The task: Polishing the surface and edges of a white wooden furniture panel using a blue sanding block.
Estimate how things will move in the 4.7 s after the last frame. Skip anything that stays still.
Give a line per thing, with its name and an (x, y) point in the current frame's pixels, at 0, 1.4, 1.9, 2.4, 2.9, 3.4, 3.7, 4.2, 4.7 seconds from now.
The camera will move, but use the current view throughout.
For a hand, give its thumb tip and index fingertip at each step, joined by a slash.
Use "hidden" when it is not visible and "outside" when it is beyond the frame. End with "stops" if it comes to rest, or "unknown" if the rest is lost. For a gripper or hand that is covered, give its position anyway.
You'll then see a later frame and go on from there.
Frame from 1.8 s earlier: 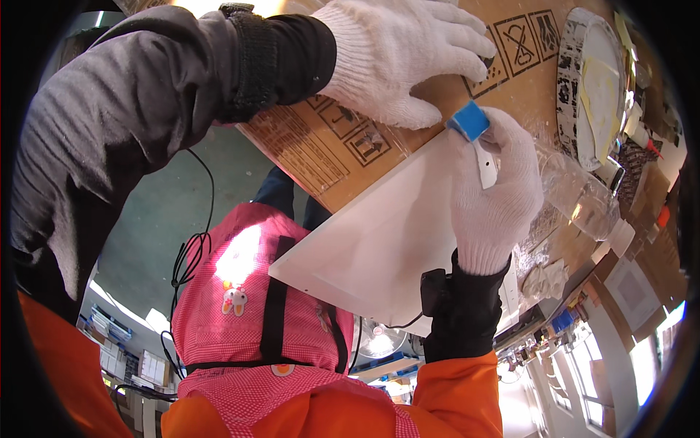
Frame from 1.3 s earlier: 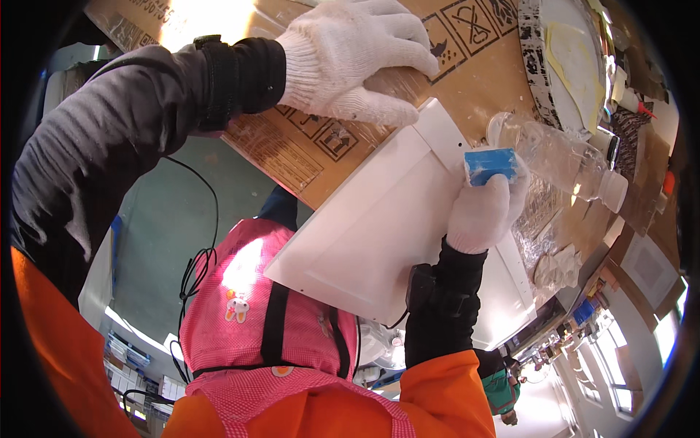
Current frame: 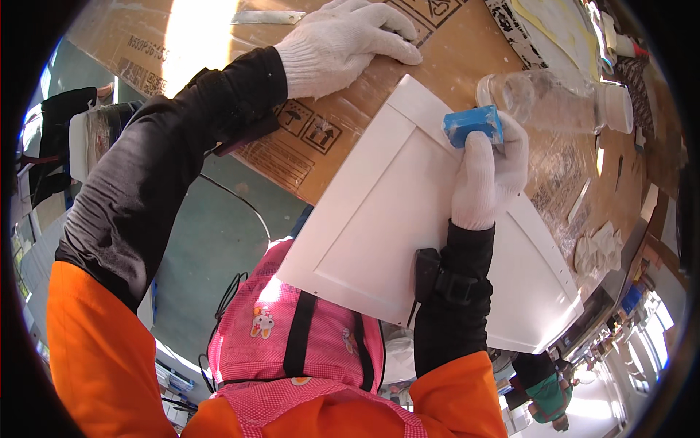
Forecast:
blue sanding block: (472, 127) (424, 116) (421, 118) (419, 120) (428, 115) (446, 132) (440, 141) (442, 144) (448, 146)
left hand: (388, 54)/(402, 50) (261, 137)/(307, 82) (256, 139)/(307, 83) (257, 139)/(306, 82) (258, 138)/(305, 81) (254, 138)/(300, 82) (262, 138)/(308, 85) (260, 138)/(305, 82) (267, 134)/(311, 82)
right hand: (468, 135)/(486, 112) (419, 132)/(427, 99) (415, 134)/(420, 103) (420, 141)/(419, 104) (421, 139)/(427, 103) (436, 148)/(450, 122) (437, 160)/(443, 127) (438, 163)/(442, 130) (442, 163)/(449, 131)

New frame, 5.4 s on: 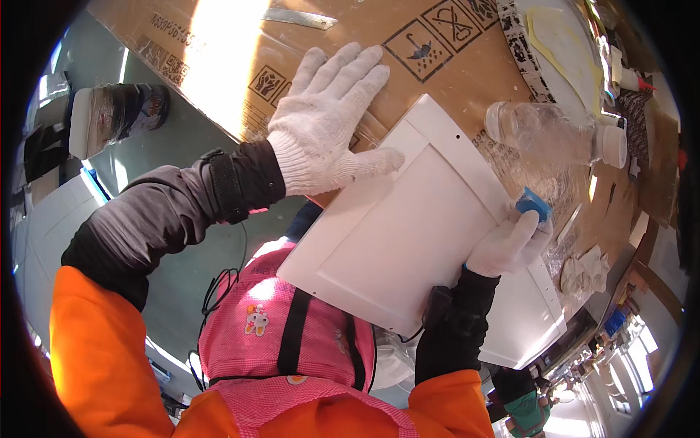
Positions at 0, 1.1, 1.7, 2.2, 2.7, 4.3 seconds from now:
blue sanding block: (533, 205) (522, 197) (523, 199) (519, 198) (522, 199) (326, 270)
left hand: (383, 149)/(387, 67) (405, 110)/(417, 71) (404, 159)/(423, 115) (370, 179)/(388, 103) (397, 182)/(398, 89) (337, 86)/(347, 31)
right hand: (537, 215)/(536, 203) (520, 205)/(530, 197) (520, 204)/(531, 196) (518, 203)/(528, 194) (517, 206)/(531, 198) (319, 277)/(331, 267)

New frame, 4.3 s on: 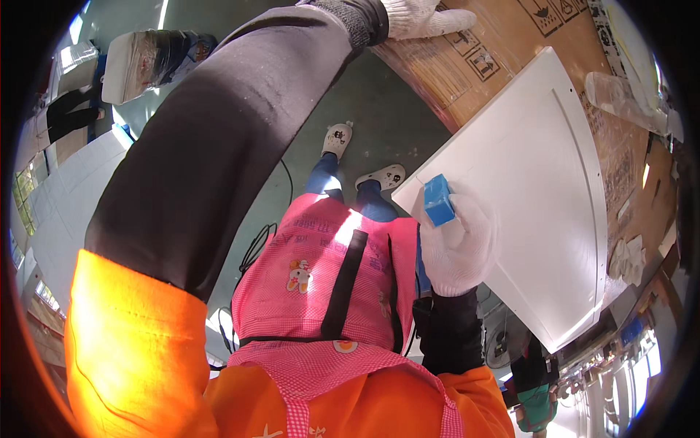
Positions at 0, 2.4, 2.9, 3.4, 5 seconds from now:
blue sanding block: (439, 200) (446, 198) (436, 207) (453, 220) (496, 262)
right hand: (426, 210)/(450, 195) (423, 211)/(440, 193) (421, 219)/(442, 200) (438, 225)/(458, 216) (484, 258)/(499, 261)

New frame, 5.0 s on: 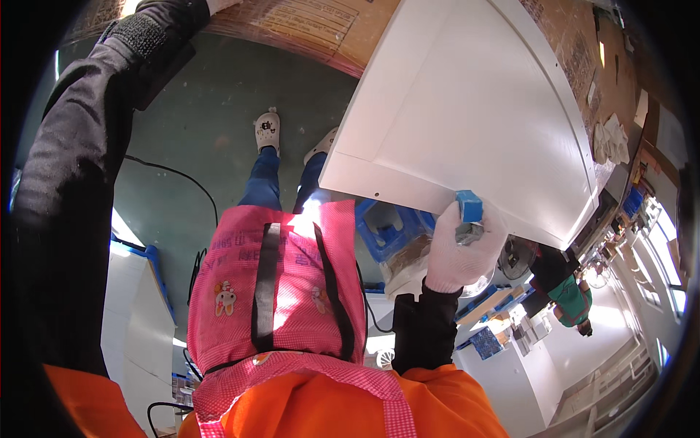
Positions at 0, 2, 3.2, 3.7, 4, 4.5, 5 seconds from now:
blue sanding block: (469, 206) (412, 197) (526, 233) (530, 238) (479, 225) (493, 224) (540, 243)
right hand: (454, 205)/(473, 204) (403, 195)/(431, 197) (514, 229)/(524, 233) (518, 234)/(528, 240) (474, 225)/(500, 225) (480, 223)/(503, 223) (535, 238)/(540, 243)

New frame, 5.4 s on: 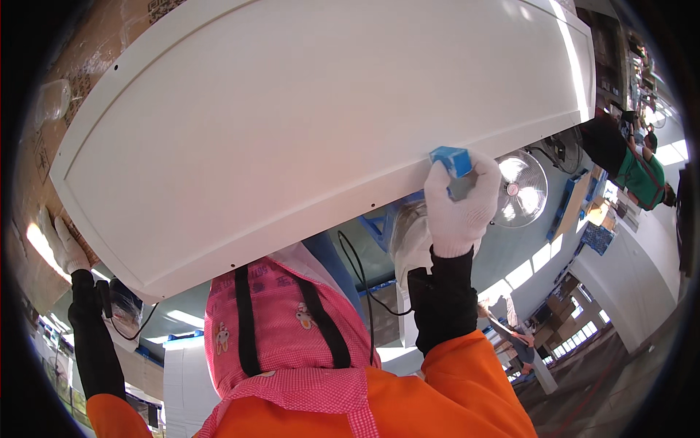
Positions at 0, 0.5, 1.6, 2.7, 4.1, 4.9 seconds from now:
blue sanding block: (451, 161) (389, 188) (558, 141) hidden (589, 117) (538, 123)
left hand: (56, 217)/(43, 206) (55, 217)/(44, 205) (33, 245)/(29, 229) (473, 192)/(494, 152) (429, 183)/(442, 148) (439, 170)/(454, 138)
right hand: (445, 162)/(465, 157) (389, 185)/(412, 172) (540, 130)/(551, 132) (589, 121)/(591, 122) (581, 115)/(587, 114) (542, 125)/(547, 113)

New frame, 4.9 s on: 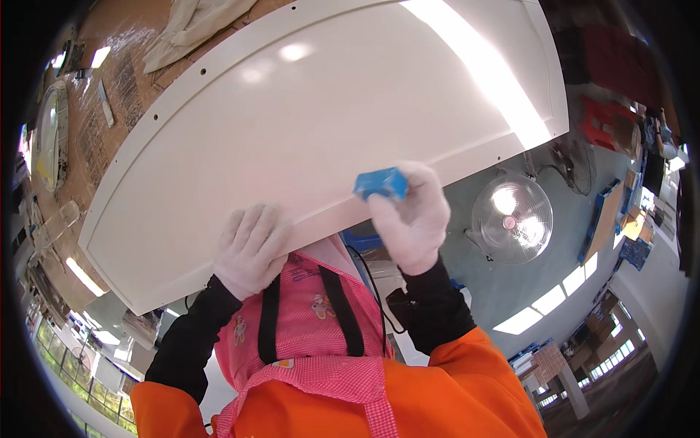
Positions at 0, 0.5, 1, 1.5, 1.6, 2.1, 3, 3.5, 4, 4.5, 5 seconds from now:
blue sanding block: (381, 185) (454, 157) (254, 250) (146, 318) (142, 319) (141, 313) (68, 157) (62, 144) stops
left hand: (279, 251)/(280, 222) (273, 317)/(274, 302) (213, 313)/(210, 305) (197, 317)/(199, 317) (180, 315)/(181, 316) (101, 259)/(102, 256) (106, 253)/(106, 254) (105, 253)/(105, 255) (106, 246)/(106, 248) (121, 269)/(137, 277) (127, 274)/(144, 259)
right hand: (391, 185)/(403, 163) (460, 155)/(450, 132) (265, 249)/(257, 234) (150, 315)/(149, 308) (144, 318)/(144, 312) (142, 310)/(144, 303) (73, 152)/(78, 133) (71, 146)/(69, 123) (200, 292)/(216, 294) (289, 297)/(291, 294) (350, 226)/(326, 194)

